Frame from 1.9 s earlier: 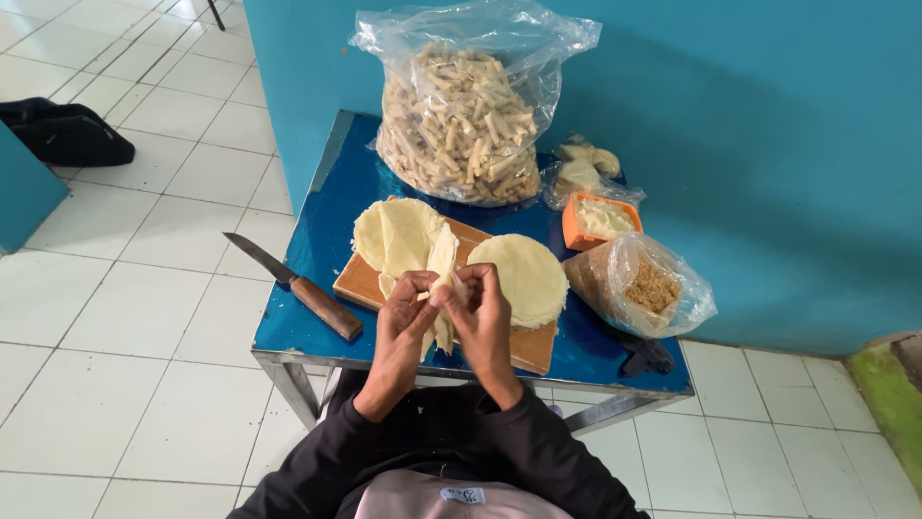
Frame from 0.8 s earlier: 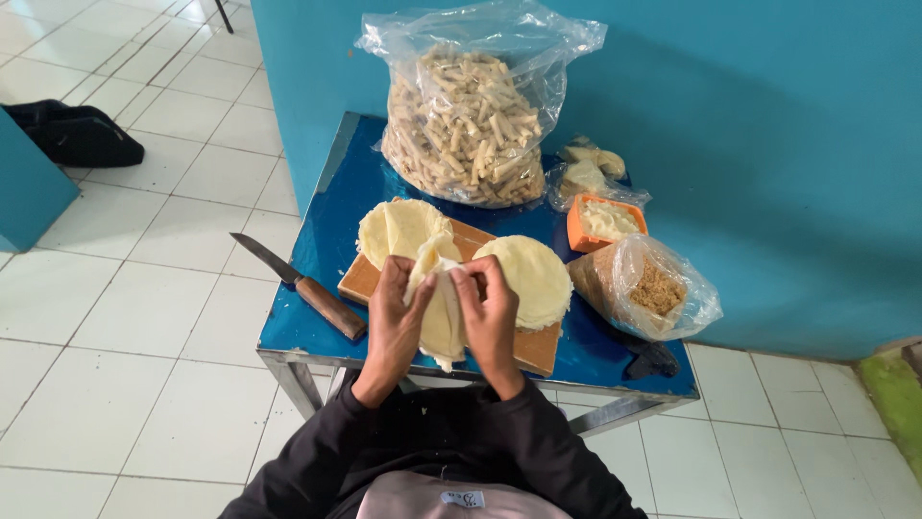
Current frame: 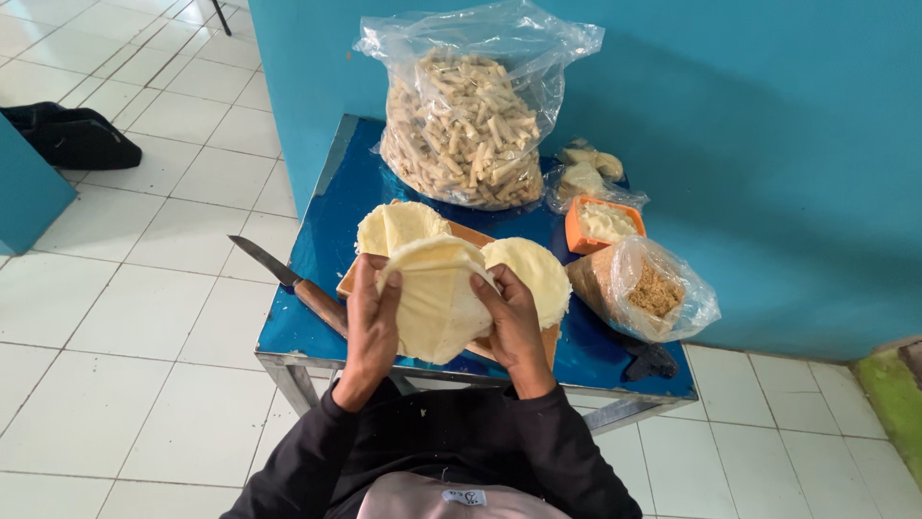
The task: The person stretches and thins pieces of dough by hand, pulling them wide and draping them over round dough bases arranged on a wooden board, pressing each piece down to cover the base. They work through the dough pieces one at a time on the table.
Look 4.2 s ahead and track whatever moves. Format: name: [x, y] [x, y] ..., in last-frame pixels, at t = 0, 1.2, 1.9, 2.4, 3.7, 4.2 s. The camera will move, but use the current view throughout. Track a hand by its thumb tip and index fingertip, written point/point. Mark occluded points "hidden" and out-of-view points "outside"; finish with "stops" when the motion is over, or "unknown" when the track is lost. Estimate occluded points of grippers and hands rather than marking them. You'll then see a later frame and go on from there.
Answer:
small bunch of round yellow dough sheets: [432, 297] [407, 305] [401, 294] [399, 271] [421, 295] [409, 302]
thin round dough sheet: [470, 306] [463, 308] [523, 322] [638, 260] [522, 280] [522, 280]
left hand: [397, 270]/[397, 268] [398, 260]/[398, 266] [345, 253]/[354, 257] [345, 248]/[356, 252] [396, 285]/[401, 282] [379, 261]/[388, 264]
right hand: [475, 275]/[472, 280] [488, 295]/[470, 291] [590, 329]/[570, 313] [680, 258]/[668, 247] [439, 296]/[444, 289] [491, 289]/[479, 283]

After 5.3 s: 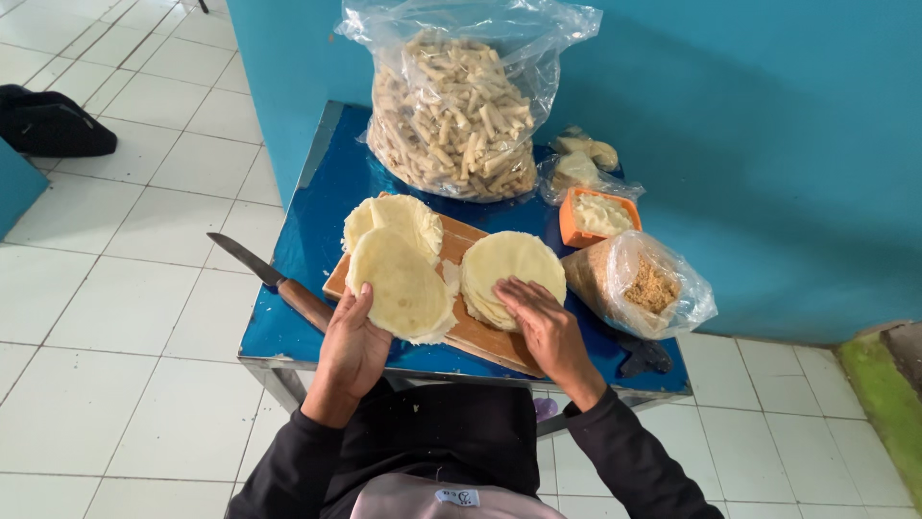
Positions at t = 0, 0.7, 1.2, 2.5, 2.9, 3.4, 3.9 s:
small bunch of round yellow dough sheets: [399, 284] [402, 260] [425, 272] [422, 286] stops
left hand: [367, 285]/[379, 257] [382, 275]/[400, 246] [433, 301]/[413, 269] [415, 284]/[418, 286] [425, 297]/[426, 295] [420, 274]/[416, 276] [401, 276]/[400, 267]
right hand: [511, 307]/[495, 285] [411, 306]/[411, 294] [436, 290]/[432, 292] [454, 277]/[441, 284] [436, 285]/[447, 279] [452, 278]/[441, 269] [463, 258]/[462, 266]

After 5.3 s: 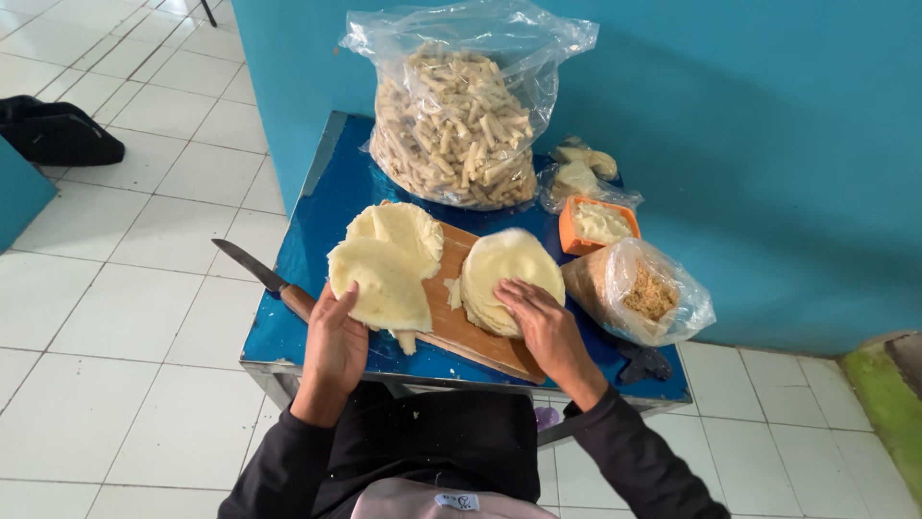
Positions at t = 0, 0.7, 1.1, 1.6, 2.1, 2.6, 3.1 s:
small bunch of round yellow dough sheets: [379, 285] [386, 287] [387, 288] [394, 293] [418, 301] [428, 324] [432, 288]
thin round dough sheet: hidden hidden hidden hidden hidden [445, 297] [496, 278]
left hand: [350, 282]/[360, 263] [373, 300]/[371, 268] [368, 296]/[375, 273] [358, 286]/[372, 261] [418, 324]/[414, 283] [405, 310]/[420, 281] [400, 271]/[409, 244]
right hand: [513, 308]/[499, 287] [558, 312]/[549, 301] [561, 306]/[558, 301] [485, 313]/[485, 259] [439, 315]/[439, 304] [455, 285]/[448, 293] [506, 240]/[495, 236]

